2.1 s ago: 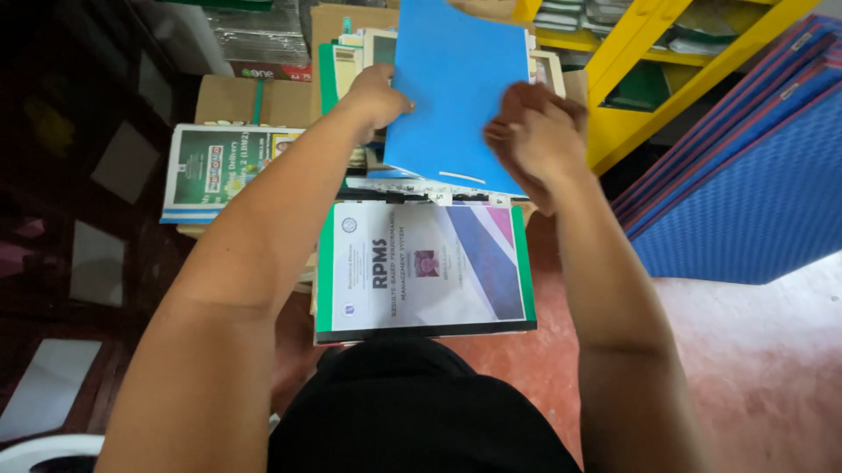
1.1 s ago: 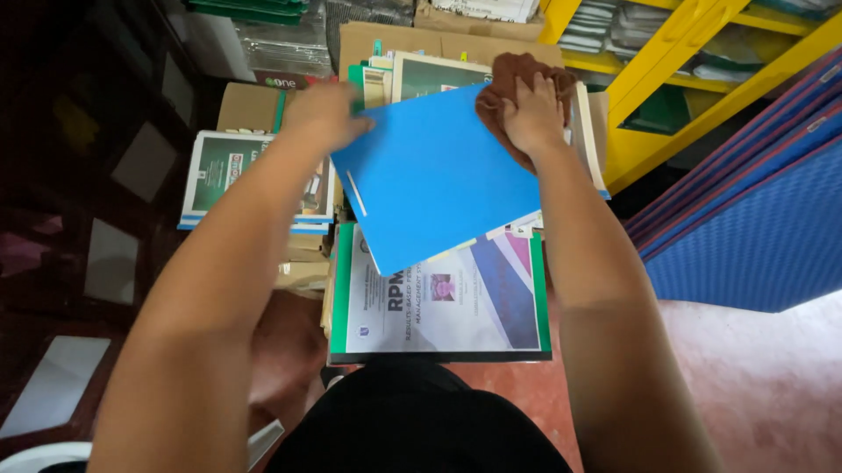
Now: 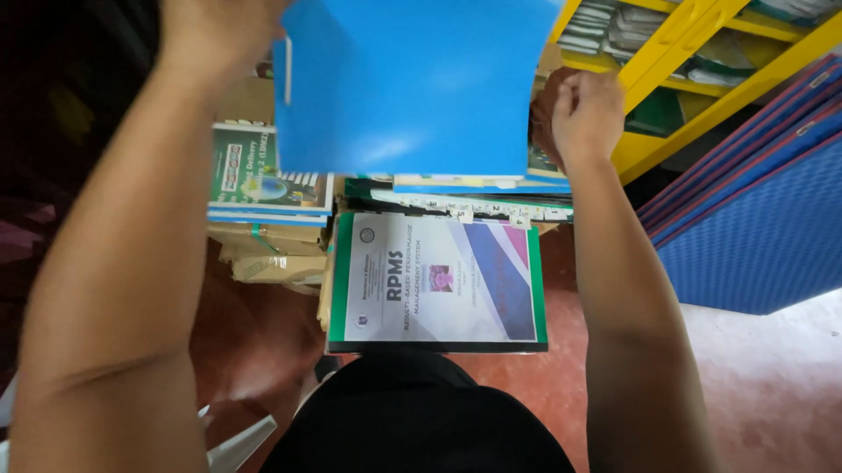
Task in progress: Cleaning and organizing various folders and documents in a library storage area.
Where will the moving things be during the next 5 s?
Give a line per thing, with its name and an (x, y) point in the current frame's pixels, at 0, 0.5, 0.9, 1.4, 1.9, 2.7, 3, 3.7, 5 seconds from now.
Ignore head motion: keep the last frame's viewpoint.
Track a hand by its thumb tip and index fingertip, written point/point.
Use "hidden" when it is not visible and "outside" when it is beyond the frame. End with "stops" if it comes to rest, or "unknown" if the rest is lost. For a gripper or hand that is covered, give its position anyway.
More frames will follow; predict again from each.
brown cleaning cloth: (550, 118) (568, 143) (568, 143) (568, 143) (568, 143) (505, 117) (345, 76) (390, 71) (539, 166)
blue folder with green portfolio cover: (410, 72) (378, 78) (251, 124) (224, 222) (261, 179) (227, 166) stops
left hand: (303, 15)/(297, 12) (170, 10)/(120, 69) (100, 156)/(99, 144) (154, 240)/(155, 231) (196, 191)/(188, 178) (341, 159)/(333, 169) (351, 185)/(353, 166) (347, 176)/(337, 130) (406, 175)/(384, 133)
right hand: (568, 85)/(568, 90) (506, 95)/(478, 79) (352, 91)/(353, 69) (254, 198)/(295, 194) (288, 201)/(303, 177) (478, 95)/(515, 62) (298, 111)/(318, 80) (346, 92)/(364, 73) (538, 178)/(544, 172)

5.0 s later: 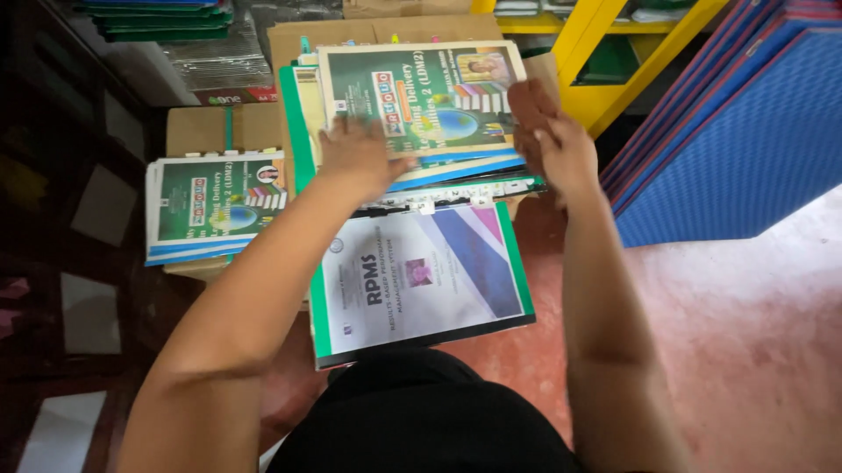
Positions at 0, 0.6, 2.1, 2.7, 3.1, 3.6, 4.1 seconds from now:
brown cleaning cloth: (534, 121) (624, 180) (418, 39) (493, 119) (575, 153) (682, 152) (443, 79)
blue folder with green portfolio cover: (424, 105) (444, 93) (404, 115) (419, 125) (448, 108) (443, 43) (394, 95)
left hand: (410, 160)/(377, 125) (533, 145)/(507, 108) (393, 166)/(344, 97) (411, 191)/(376, 136) (467, 182)/(470, 179) (363, 28)/(353, 18) (331, 119)/(332, 116)
right hand: (538, 132)/(542, 124) (653, 181)/(648, 177) (395, 41)/(413, 21) (497, 165)/(498, 143) (592, 182)/(603, 170) (737, 155)/(717, 142) (400, 93)/(419, 62)

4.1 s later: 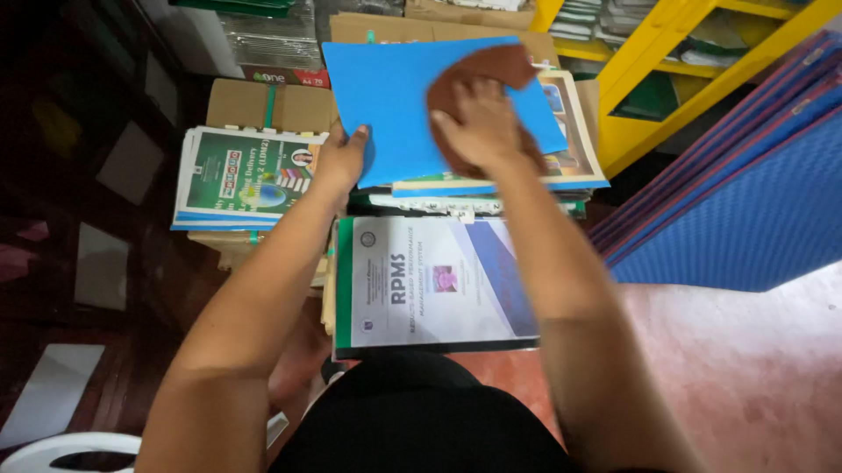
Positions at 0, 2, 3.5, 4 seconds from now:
brown cleaning cloth: (480, 105) (407, 172) (407, 172) (531, 165)
blue folder with green portfolio cover: (428, 112) (200, 131) (294, 215) (254, 212)
left hand: (360, 125)/(360, 121) (99, 114)/(106, 105) (248, 230)/(215, 215) (414, 210)/(415, 205)
right hand: (433, 110)/(454, 83) (244, 124)/(228, 95) (247, 297)/(243, 247) (537, 140)/(555, 123)

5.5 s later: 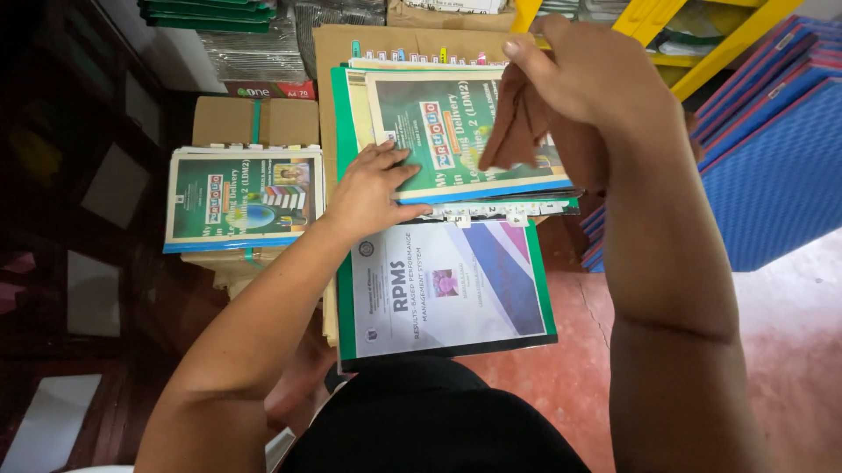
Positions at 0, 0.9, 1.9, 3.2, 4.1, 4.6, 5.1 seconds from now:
brown cleaning cloth: (533, 121) (415, 89) (571, 122) (363, 134) (456, 148) (557, 241) (557, 241)
blue folder with green portfolio cover: (460, 134) (460, 134) (460, 134) (431, 133) (421, 118) (319, 108) (212, 235)
left hand: (427, 209)/(417, 169) (423, 206)/(353, 117) (420, 202)/(414, 147) (280, 84)/(303, 95) (324, 72)/(324, 88) unknown
right hand: (513, 43)/(537, 36) (354, 86)/(368, 57) (512, 103)/(505, 100) (303, 151)/(312, 120) (408, 158)/(401, 155) (444, 47)/outside (336, 173)/(317, 158)

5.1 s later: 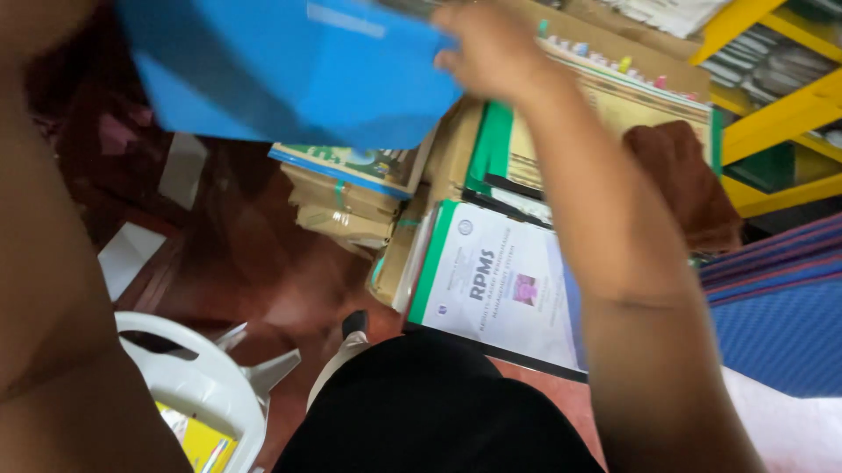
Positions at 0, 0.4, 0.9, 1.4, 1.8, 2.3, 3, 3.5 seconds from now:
brown cleaning cloth: (684, 184) (684, 184) (684, 184) (624, 183) (554, 108) (668, 109) (678, 139) (581, 177)
blue folder with green portfolio cover: (296, 72) (336, 151) (342, 122) (336, 77) stops
right hand: (443, 60)/(430, 36) (429, 133)/(402, 132) (384, 159)/(396, 158) (632, 129)/(668, 102) (517, 114)/(541, 69) (638, 75)/(661, 78) (641, 122)/(663, 109) (494, 171)/(497, 132)

